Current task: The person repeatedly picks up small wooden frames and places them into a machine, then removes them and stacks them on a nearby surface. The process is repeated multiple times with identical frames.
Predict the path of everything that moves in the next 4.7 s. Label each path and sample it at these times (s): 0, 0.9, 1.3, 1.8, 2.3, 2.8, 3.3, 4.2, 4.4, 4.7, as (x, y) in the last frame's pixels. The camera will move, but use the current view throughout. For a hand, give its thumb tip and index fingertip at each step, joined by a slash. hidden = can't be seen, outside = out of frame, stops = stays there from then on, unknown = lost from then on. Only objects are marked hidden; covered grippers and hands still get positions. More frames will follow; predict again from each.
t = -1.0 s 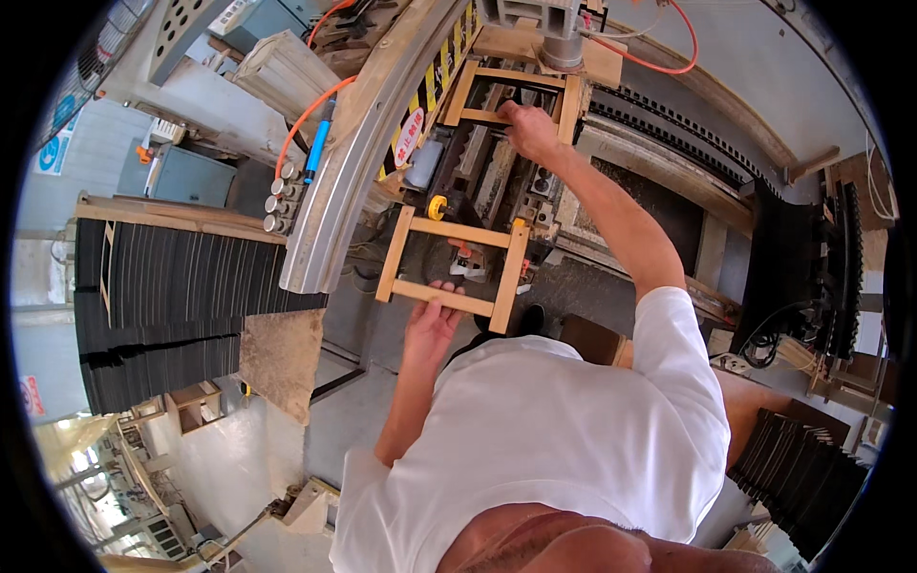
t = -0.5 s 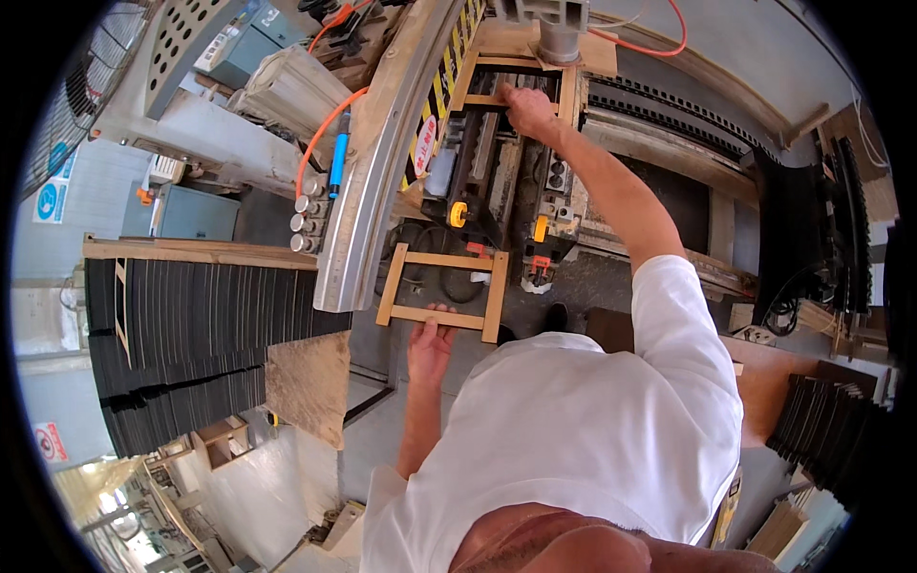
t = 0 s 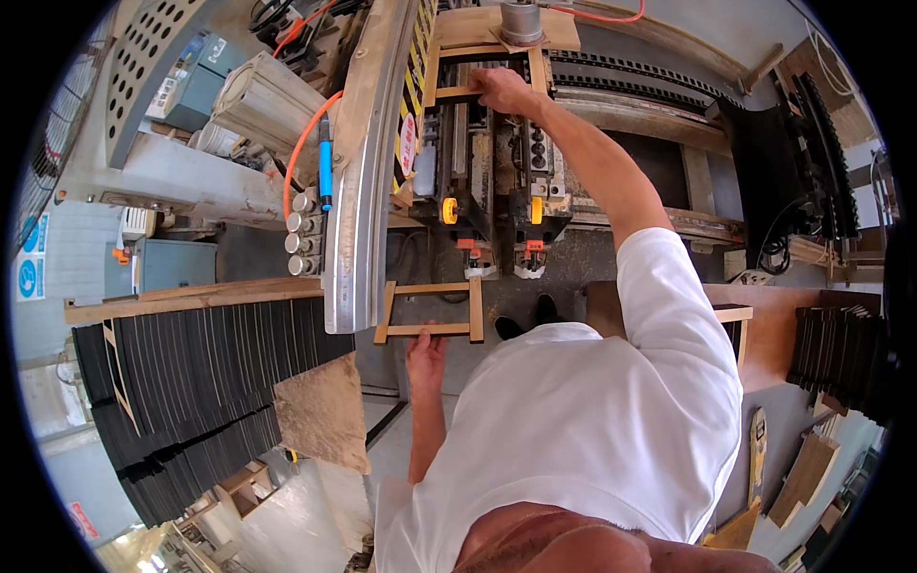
small wooden frame: (430, 309) (456, 310) (389, 343) (143, 480) (112, 370) hidden hidden (110, 375) stops
small wooden frame: (728, 338) (728, 338) (728, 338) (728, 338) (728, 338) (728, 338) (718, 351) (713, 264) (712, 264) (690, 213)
left hand: (423, 331)/(424, 322) (456, 325)/(456, 319) (400, 366)/(392, 352) (157, 489)/(149, 470) (111, 392)/(126, 394) (356, 385)/(367, 379) (512, 347)/(515, 341) (478, 128)/(484, 134) (473, 93)/(477, 106) (474, 94)/(478, 100)
right hand: (486, 98)/(475, 86) (485, 94)/(472, 86) (485, 94)/(474, 80) (486, 83)/(482, 73) (531, 163)/(533, 154) (627, 281)/(633, 270) (697, 372)/(707, 369) (706, 316)/(713, 306) (703, 311)/(709, 302) (679, 264)/(688, 252)

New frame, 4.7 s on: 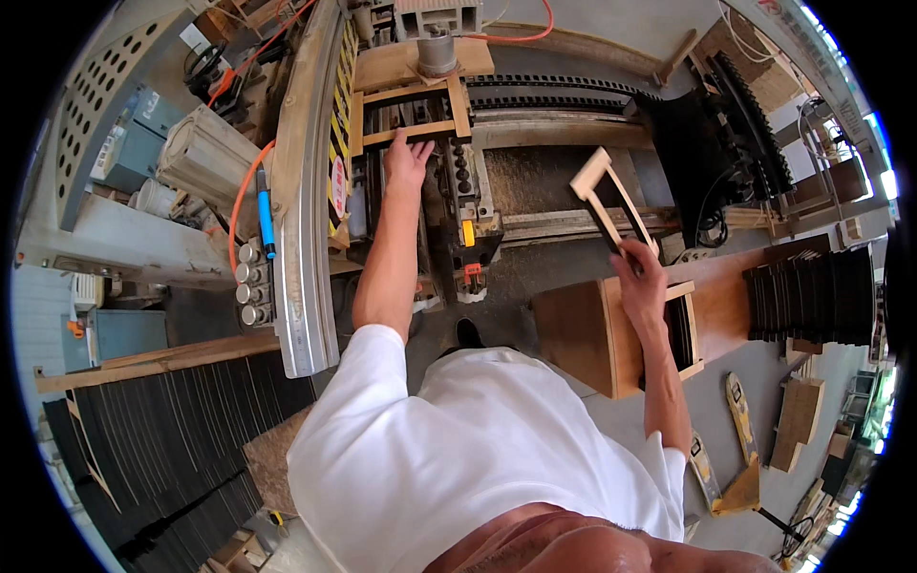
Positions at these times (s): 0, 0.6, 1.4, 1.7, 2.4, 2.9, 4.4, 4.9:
small wooden frame: (410, 116) (415, 171) (416, 308) (390, 325) (399, 329) (412, 330) (74, 426) hidden
small wooden frame: (616, 208) (414, 159) (406, 116) (406, 108) (403, 111) (405, 110) stops
left hand: (396, 131)/(400, 136) (426, 198)/(426, 183) (422, 351)/(413, 336) (395, 361)/(388, 348) (398, 352)/(396, 346) (414, 354)/(412, 349) (82, 466)/(92, 463) (97, 476)/(92, 477)
right hand: (613, 257)/(620, 244) (441, 194)/(436, 178) (413, 139)/(403, 134) (412, 131)/(404, 124) (407, 137)/(392, 122) (402, 136)/(384, 118) (478, 215)/(475, 194) (559, 286)/(563, 265)

